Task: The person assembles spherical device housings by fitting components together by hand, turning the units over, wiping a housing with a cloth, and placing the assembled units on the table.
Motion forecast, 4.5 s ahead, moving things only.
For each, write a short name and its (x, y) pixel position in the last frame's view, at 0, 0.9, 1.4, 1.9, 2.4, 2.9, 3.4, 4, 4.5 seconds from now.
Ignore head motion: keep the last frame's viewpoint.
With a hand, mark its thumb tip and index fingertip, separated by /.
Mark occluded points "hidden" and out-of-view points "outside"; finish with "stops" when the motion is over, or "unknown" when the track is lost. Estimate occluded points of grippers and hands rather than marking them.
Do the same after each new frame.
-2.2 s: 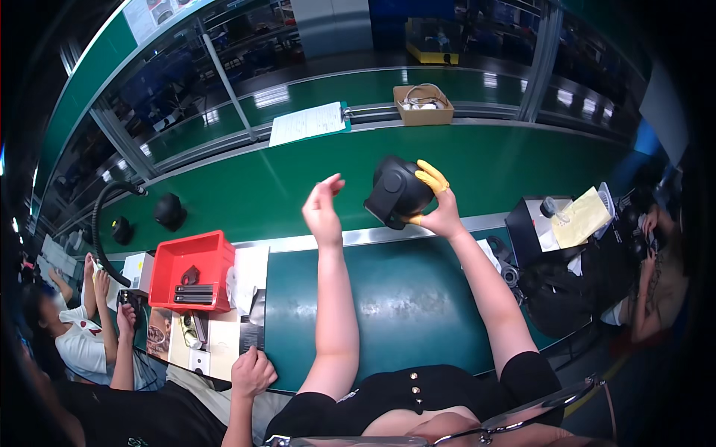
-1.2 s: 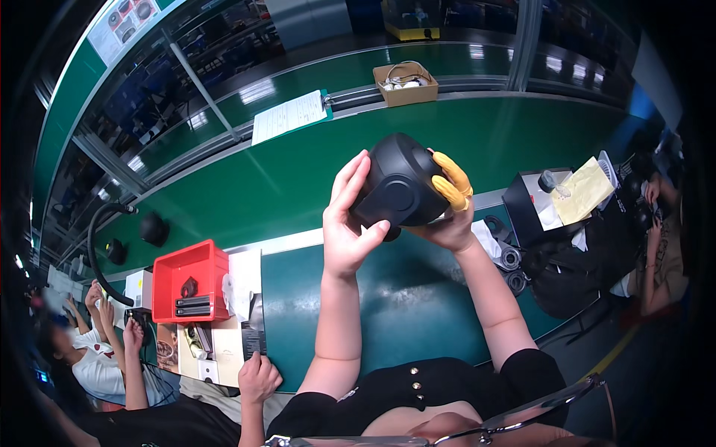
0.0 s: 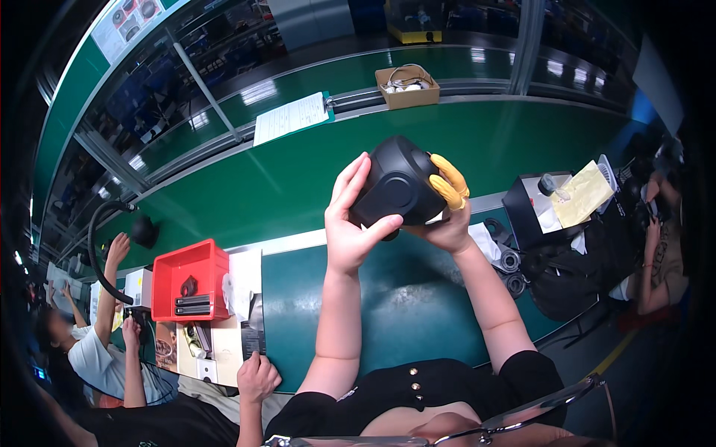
black spherical device housing: (397, 186) (365, 180) (198, 400) stops
left hand: (400, 220)/(373, 160) (362, 195)/(317, 154) (333, 181)/(336, 168) (431, 256)/(432, 238) (401, 251)/(393, 238) (386, 241)/(385, 235) (390, 239)/(383, 242) stops
right hand: (400, 221)/(428, 182) (404, 170)/(402, 139) (390, 231)/(390, 210) (393, 242)/(393, 230) (393, 236)/(386, 223) stops

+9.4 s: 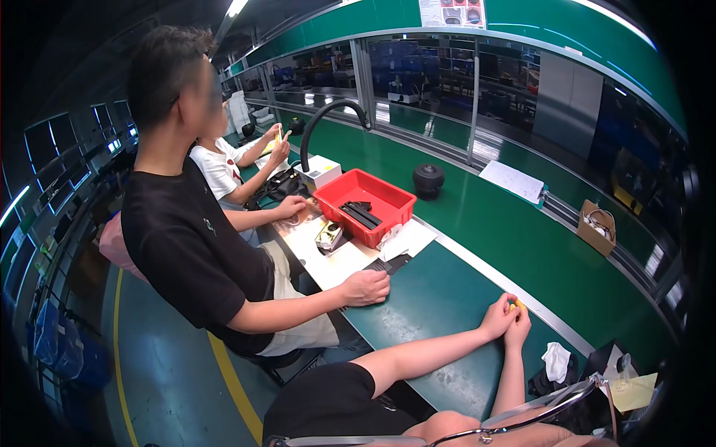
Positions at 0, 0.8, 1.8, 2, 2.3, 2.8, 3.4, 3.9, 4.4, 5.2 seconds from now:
black spherical device housing: hidden hidden (657, 356) (657, 356) (657, 356) (657, 356) (657, 356) (657, 356) (635, 337) (569, 255)
left hand: (517, 308)/(515, 300) (508, 307)/(511, 298) (513, 323)/(514, 308) (508, 334)/(517, 301) (510, 324)/(516, 302) (512, 320)/(514, 306) (505, 294)/(506, 287) (522, 278)/(521, 273) (525, 288)/(526, 283) (529, 234)/(540, 242)
right hand: (512, 308)/(515, 302) (510, 308)/(527, 294) (498, 312)/(505, 304) (494, 310)/(508, 295) (500, 305)/(509, 299) (493, 303)/(501, 297) (506, 308)/(527, 294) (537, 309)/(566, 310) (637, 323)/(650, 324) (569, 272)/(554, 263)

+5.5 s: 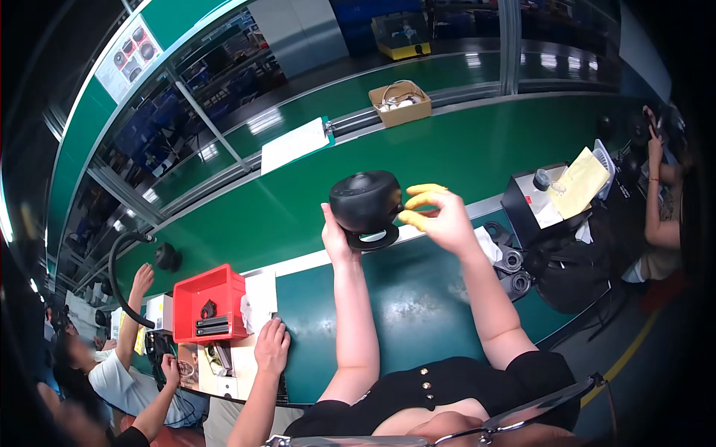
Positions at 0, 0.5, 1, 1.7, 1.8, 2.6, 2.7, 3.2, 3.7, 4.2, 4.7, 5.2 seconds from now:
black spherical device housing: (366, 208) (352, 201) (396, 197) (404, 192) (404, 195) (414, 200) (411, 202) (404, 208) (397, 215) (397, 216) (393, 222) (391, 225)
left hand: (323, 207)/(345, 197) (315, 213)/(337, 196) (354, 201)/(375, 188) (428, 234)/(369, 183) (429, 237)/(364, 182) (430, 246)/(385, 196) (417, 237)/(390, 207) (365, 216)/(371, 232) (370, 217)/(364, 205) (377, 217)/(370, 207) (354, 207)/(362, 224) (364, 206)/(364, 222)
right hand: (406, 212)/(412, 202) (443, 225)/(452, 211) (410, 225)/(416, 162) (450, 201)/(417, 176) (449, 199)/(417, 176) (454, 206)/(416, 180) (449, 205)/(413, 182) (454, 209)/(406, 187) (438, 204)/(405, 194) (434, 202)/(403, 198) (424, 204)/(399, 202) (419, 207)/(395, 203)

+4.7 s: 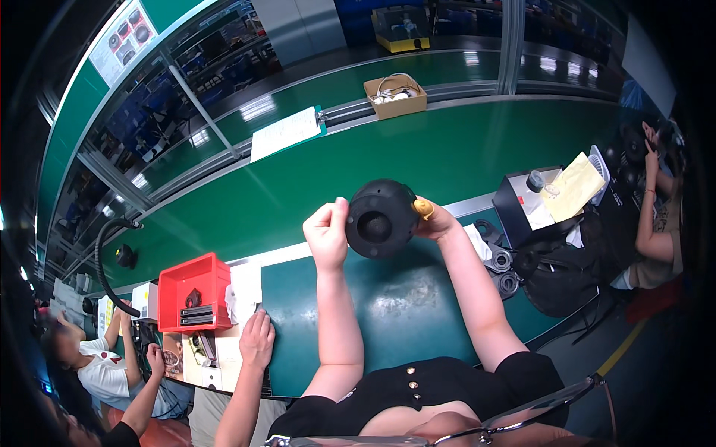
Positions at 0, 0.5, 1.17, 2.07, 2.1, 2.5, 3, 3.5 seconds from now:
black spherical device housing: (383, 218) (381, 221) (381, 223) (388, 212) (386, 212) (389, 209) (389, 202) (387, 196)
left hand: (342, 199)/(350, 217) (353, 199)/(352, 215) (381, 218)/(367, 196) (366, 209)/(356, 226) (357, 205)/(355, 225) (372, 209)/(358, 227) (298, 210)/(315, 178) (356, 206)/(351, 183)
right hand: (414, 200)/(388, 196) (409, 202)/(384, 196) (407, 205)/(383, 199) (390, 235)/(393, 176) (389, 236)/(394, 175) (387, 245)/(398, 173) (433, 181)/(393, 178) (436, 185)/(396, 176)

